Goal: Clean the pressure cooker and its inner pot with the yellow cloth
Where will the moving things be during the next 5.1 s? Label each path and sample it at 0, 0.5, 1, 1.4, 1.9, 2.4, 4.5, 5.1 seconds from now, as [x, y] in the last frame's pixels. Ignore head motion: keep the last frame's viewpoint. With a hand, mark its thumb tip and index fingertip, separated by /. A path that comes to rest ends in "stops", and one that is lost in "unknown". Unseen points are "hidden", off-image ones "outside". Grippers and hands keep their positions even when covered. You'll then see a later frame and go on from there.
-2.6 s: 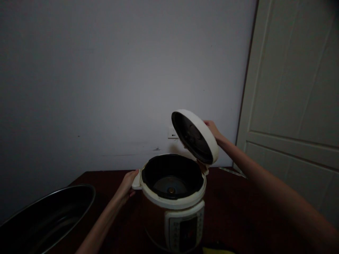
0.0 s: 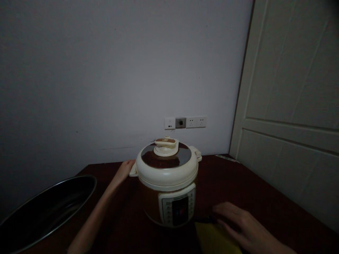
yellow cloth with black trim: [215, 238] [206, 232] [209, 219] [220, 170] [185, 144] [184, 152] [151, 157] [188, 150]
left hand: [137, 160]/[137, 165] [134, 155]/[129, 160] [171, 144]/[172, 137] [174, 145]/[173, 142] [174, 145]/[172, 143] [175, 145]/[173, 141] [134, 160]/[132, 156] [133, 159]/[134, 156]
right hand: [222, 224]/[210, 214] outside/[199, 235] [216, 226]/[207, 214] [221, 170]/[219, 163] [183, 143]/[179, 142] [183, 154]/[178, 149] [132, 173]/[132, 167] [189, 152]/[183, 147]

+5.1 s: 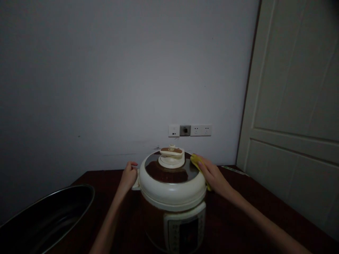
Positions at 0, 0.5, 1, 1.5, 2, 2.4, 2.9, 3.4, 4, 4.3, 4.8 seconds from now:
yellow cloth with black trim: [197, 162] [185, 149] [185, 151] [186, 152] [187, 154] [190, 150] [197, 155] [202, 159] [208, 163] [204, 159] [206, 165]
right hand: [197, 165]/[190, 158] [176, 144]/[178, 150] [180, 148]/[179, 152] [184, 152]/[180, 151] [184, 152]/[182, 154] [188, 147]/[186, 149] [195, 154]/[193, 155] unknown

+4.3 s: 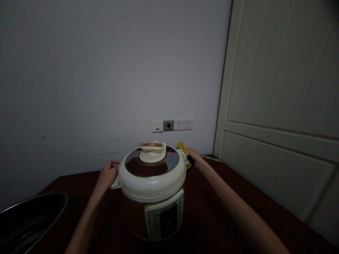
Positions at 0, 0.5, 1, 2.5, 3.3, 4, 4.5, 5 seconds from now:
yellow cloth with black trim: [184, 152] [185, 157] [169, 148] [150, 175] [133, 174] [152, 141] [132, 155] [125, 167]
left hand: [117, 167]/[119, 164] [117, 166]/[119, 164] [117, 167]/[119, 164] [113, 166]/[115, 163] [130, 181]/[132, 170] [149, 147]/[149, 150] [133, 153]/[137, 156] [122, 170]/[127, 164]
right hand: [181, 148]/[181, 151] [185, 160]/[184, 153] [170, 148]/[167, 152] [154, 184]/[145, 172] [188, 153]/[186, 145] [180, 155]/[180, 151] stops

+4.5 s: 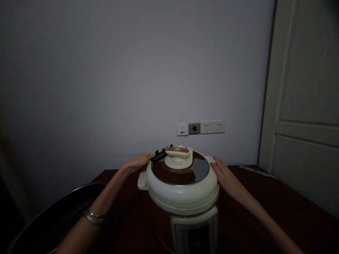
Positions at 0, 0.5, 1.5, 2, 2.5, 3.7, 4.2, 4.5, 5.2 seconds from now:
yellow cloth with black trim: [157, 157] [151, 169] [152, 206] [211, 220] [211, 138] [195, 153] [175, 148] [163, 151] [166, 150]
left hand: [159, 155]/[162, 158] [149, 172]/[153, 166] [148, 202]/[153, 209] [204, 216]/[210, 199] [149, 155]/[152, 153] [152, 159]/[156, 158] stops
right hand: [211, 163]/[210, 158] [211, 164]/[209, 157] [215, 162]/[214, 153] [217, 236]/[197, 186] [210, 137]/[210, 132] [191, 162]/[185, 158] [180, 152]/[173, 145] [162, 158]/[157, 153] [169, 152]/[161, 150]

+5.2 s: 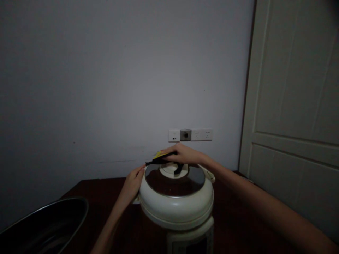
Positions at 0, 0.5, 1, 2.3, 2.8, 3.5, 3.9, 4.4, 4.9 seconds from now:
yellow cloth with black trim: [163, 158] [175, 164] [167, 150] [183, 176] [172, 169] [165, 152] [158, 158] [158, 165] [204, 175]
left hand: [146, 168]/[149, 166] [146, 168]/[151, 167] [147, 168]/[151, 167] [144, 167]/[144, 161] [166, 169]/[164, 160] [164, 159]/[167, 160] [158, 166]/[157, 172] [160, 177]/[163, 169] [203, 185]/[206, 173]
right hand: [166, 160]/[157, 158] [184, 176]/[169, 169] [167, 152]/[162, 152] [194, 188]/[176, 183] [184, 164]/[180, 157] [210, 189]/[206, 170] [208, 191]/[205, 171] stops

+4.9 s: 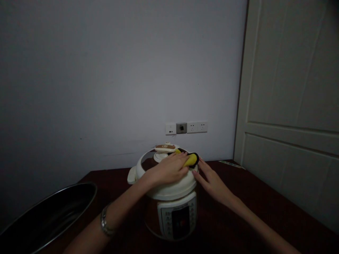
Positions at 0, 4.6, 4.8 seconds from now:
white and brown pressure cooker: [168, 197] [171, 187] [169, 187]
yellow cloth with black trim: [189, 159] hidden outside
left hand: [187, 167]/[191, 158] [159, 192]/[158, 215] [138, 167]/[141, 180]
right hand: [193, 173]/[192, 158] [193, 155]/[199, 162] [208, 203]/[223, 217]

